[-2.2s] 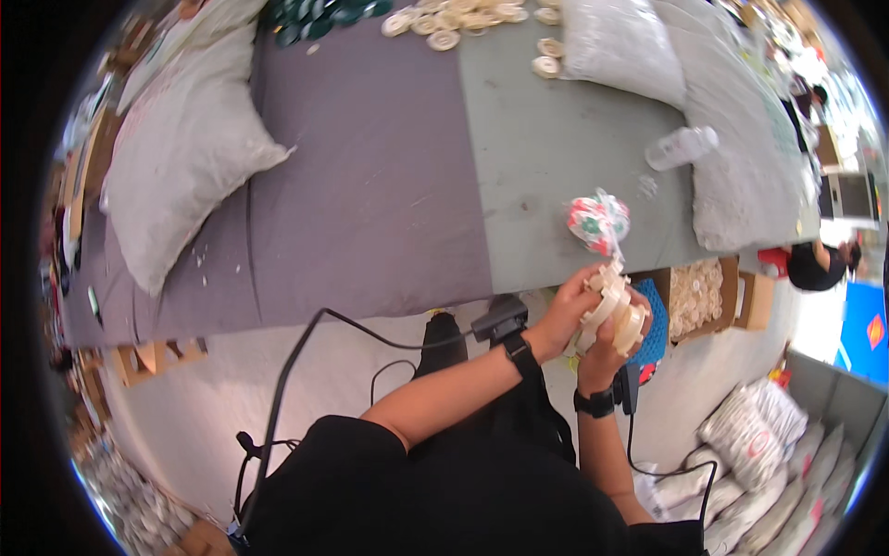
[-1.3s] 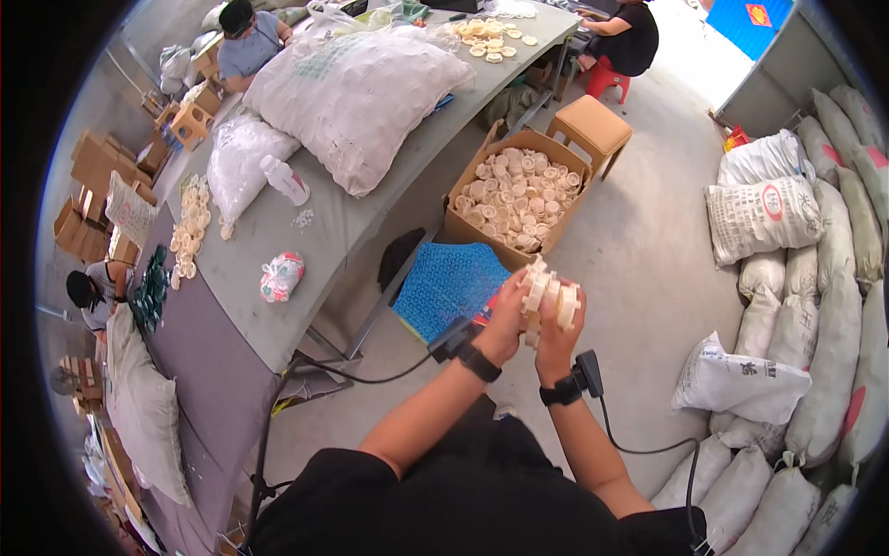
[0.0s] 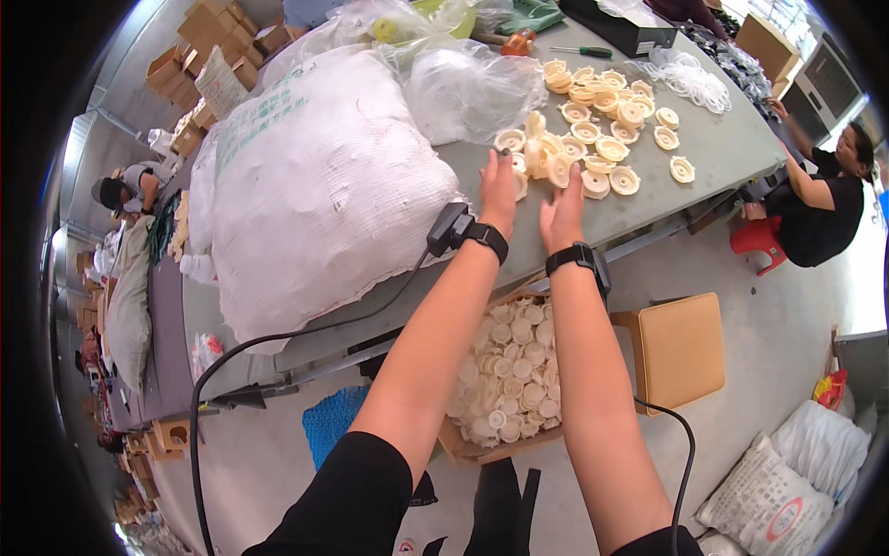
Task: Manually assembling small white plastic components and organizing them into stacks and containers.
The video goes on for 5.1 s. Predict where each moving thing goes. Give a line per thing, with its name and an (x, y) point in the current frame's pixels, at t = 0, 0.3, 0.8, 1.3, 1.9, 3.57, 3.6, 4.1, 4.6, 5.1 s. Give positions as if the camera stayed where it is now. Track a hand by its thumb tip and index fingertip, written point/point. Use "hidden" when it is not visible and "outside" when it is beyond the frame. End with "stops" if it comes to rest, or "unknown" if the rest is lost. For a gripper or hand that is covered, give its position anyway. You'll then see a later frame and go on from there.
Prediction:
bunch of cream plastic wheels: (539, 156) (489, 160) hidden hidden hidden hidden hidden hidden hidden hidden
bunch of cream plastic wheels: (182, 226) (182, 226) (182, 226) (182, 226) (182, 226) (219, 217) (221, 221) (240, 317) stops
pile of cream plastic wheels: hidden hidden hidden hidden hidden (158, 205) (158, 205) (158, 205) (211, 183) (207, 210)
left hand: (503, 155)/(495, 150) (491, 278)/(491, 240) (247, 495)/(251, 485) (190, 515)/(191, 509) (159, 445)/(163, 441) (191, 219)/(190, 215) (192, 222)/(191, 217) (175, 250)/(173, 241) (194, 185)/(191, 177) (202, 194)/(202, 182)
right hand: (579, 169)/(577, 171) (557, 263)/(552, 250) (490, 488)/(488, 484) (260, 463)/(265, 457) (200, 319)/(206, 312) (207, 205)/(209, 186) (208, 208)/(210, 189) (194, 209)/(197, 190) (223, 140)/(235, 125) (210, 182)/(212, 176)

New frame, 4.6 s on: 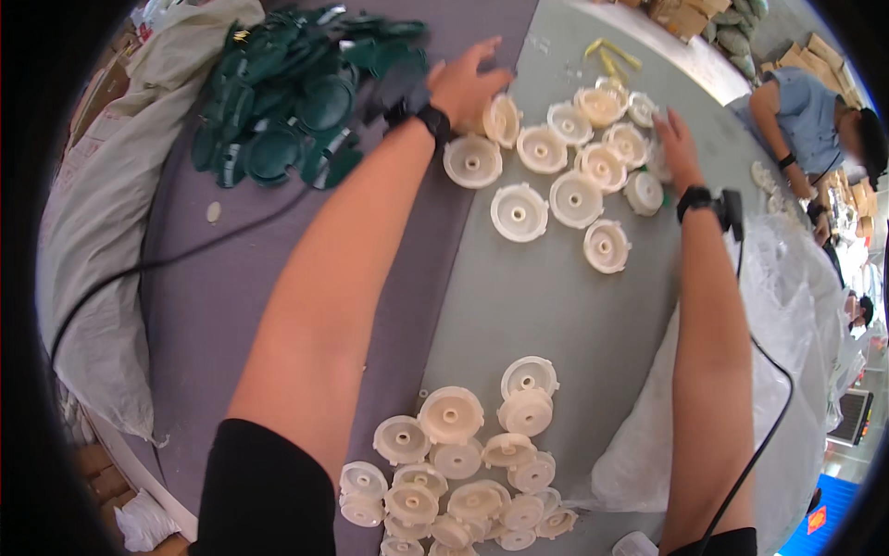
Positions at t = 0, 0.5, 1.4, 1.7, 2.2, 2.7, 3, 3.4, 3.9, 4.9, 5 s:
bunch of cream plastic wheels: (458, 473) (458, 473) (458, 473) (449, 475) (453, 495) (466, 492) (471, 486) (449, 478) (448, 508) (431, 511) (436, 511)
pile of cream plastic wheels: (569, 160) (541, 244) (466, 443) stops
left hand: (499, 85)/(494, 48) (547, 174)/(550, 128) (357, 474)/(325, 434) (428, 508)/(403, 475) (405, 524)/(394, 495) (395, 555)/(411, 511) (372, 518)/(413, 491) (342, 510)/(379, 481) (393, 553)/(393, 520) (325, 527)/(365, 547) (325, 531)/(367, 551)
right hand: (650, 115)/(663, 107) (567, 156)/(565, 133) (544, 519)/(584, 499) (475, 513)/(517, 493) (517, 525)/(546, 507) (491, 545)/(490, 510) (512, 542)/(485, 500) (531, 538)/(512, 495) outside/(507, 524) (501, 544)/(465, 525) (491, 550)/(472, 505)

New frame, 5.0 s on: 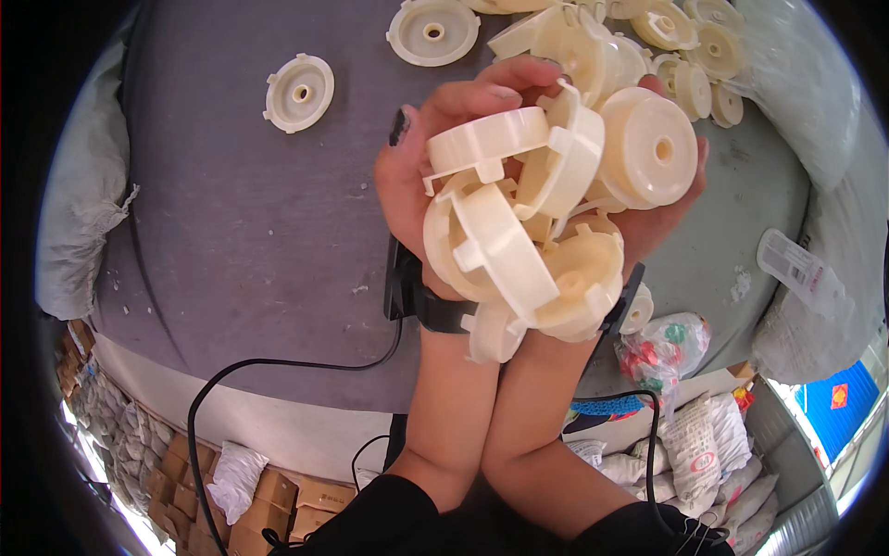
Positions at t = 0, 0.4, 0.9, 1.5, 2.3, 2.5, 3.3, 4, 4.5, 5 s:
bunch of cream plastic wheels: (547, 199) (573, 243) (612, 486) (658, 538) (676, 521) (717, 498) (834, 351) (834, 308) stops
left hand: (384, 130)/(496, 100) (356, 160)/(506, 113) (443, 404)/(668, 456) (686, 531)/(691, 541) (700, 512)/(696, 519) (738, 489)/(734, 497) (847, 340)/(848, 342) (807, 308)/(820, 299) (808, 310)/(823, 302) (718, 443)/(727, 434)
right hand: (691, 137)/(629, 75) (750, 177)/(691, 76) (789, 407)/(794, 321) (691, 528)/(708, 512) (677, 529)/(687, 520) (717, 506)/(727, 496) (843, 346)/(847, 335) (815, 320)/(825, 315) (811, 317)/(822, 315) (729, 394)/(726, 392)

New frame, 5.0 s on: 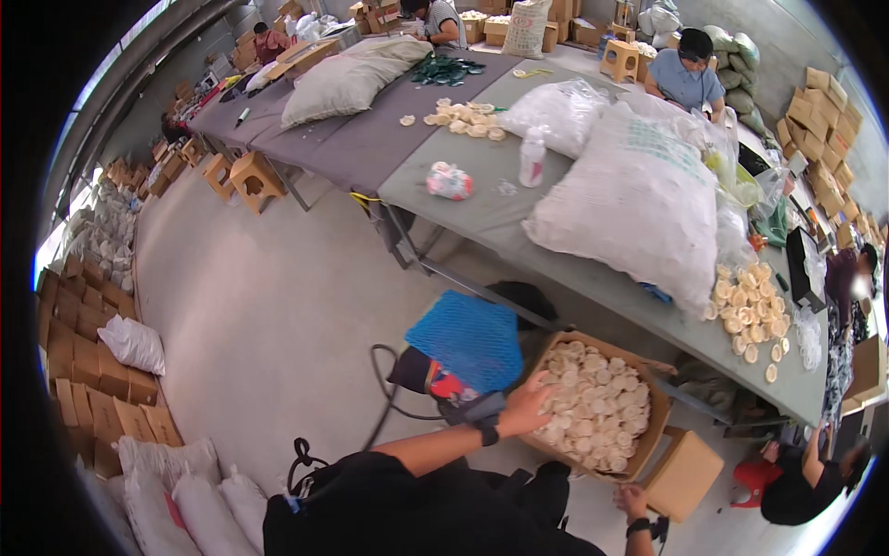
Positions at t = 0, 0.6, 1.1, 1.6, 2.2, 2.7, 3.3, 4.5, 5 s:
pile of cream plastic wheels: (468, 120) (468, 120) (468, 120) (468, 120) (468, 120) (468, 120) (460, 118) (455, 142) (455, 142)
cream plastic wheel: hidden hidden hidden (445, 171) (419, 144) (400, 122) hidden hidden hidden
cream plastic wheel: (520, 72) (520, 72) (520, 72) (520, 72) (520, 72) (520, 72) (520, 72) (521, 72) (503, 81)
left hand: (552, 415)/(559, 388) (257, 399)/(261, 387) (278, 359)/(279, 367) (282, 297)/(284, 301) (409, 147)/(414, 147) (404, 128)/(403, 126) (442, 110)/(435, 100) (422, 125)/(423, 116) (424, 126)/(424, 116)
right hand: (623, 488)/(621, 489) (407, 236)/(412, 237) (396, 192)/(405, 194) (443, 184)/(461, 167) (429, 171)/(444, 160) (491, 140)/(514, 137) (496, 116)/(514, 109) (515, 84)/(523, 82) (497, 98)/(506, 91)

